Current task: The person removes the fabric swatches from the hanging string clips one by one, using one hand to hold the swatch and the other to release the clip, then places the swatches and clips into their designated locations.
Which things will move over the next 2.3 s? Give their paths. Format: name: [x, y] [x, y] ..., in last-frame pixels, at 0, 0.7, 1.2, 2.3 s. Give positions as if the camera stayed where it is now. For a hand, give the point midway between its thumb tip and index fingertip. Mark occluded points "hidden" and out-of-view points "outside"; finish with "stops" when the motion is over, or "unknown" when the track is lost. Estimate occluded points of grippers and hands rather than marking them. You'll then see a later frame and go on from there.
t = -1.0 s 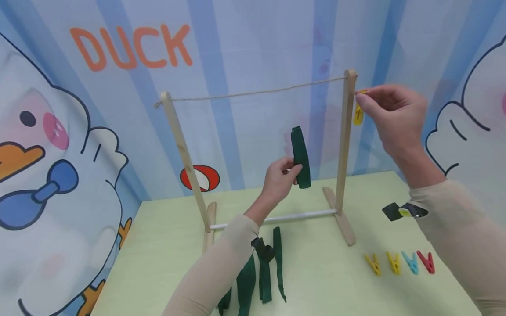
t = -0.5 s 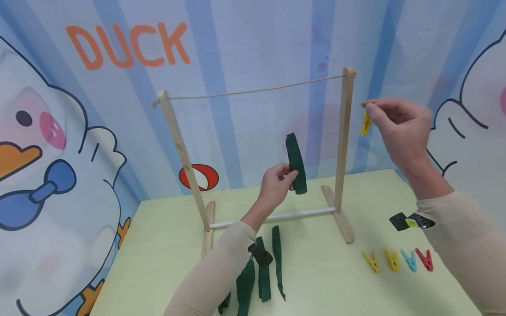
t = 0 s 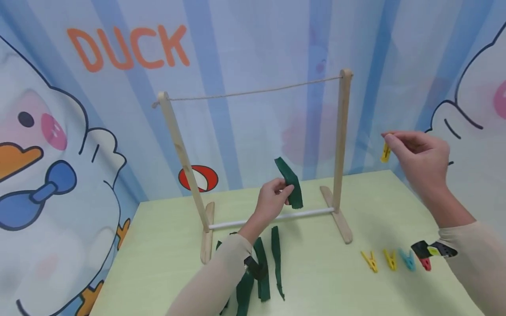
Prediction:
dark green fabric strip: hidden [298, 216] [299, 239] [298, 258]
yellow clothespin: hidden [407, 192] [408, 201] [410, 208]

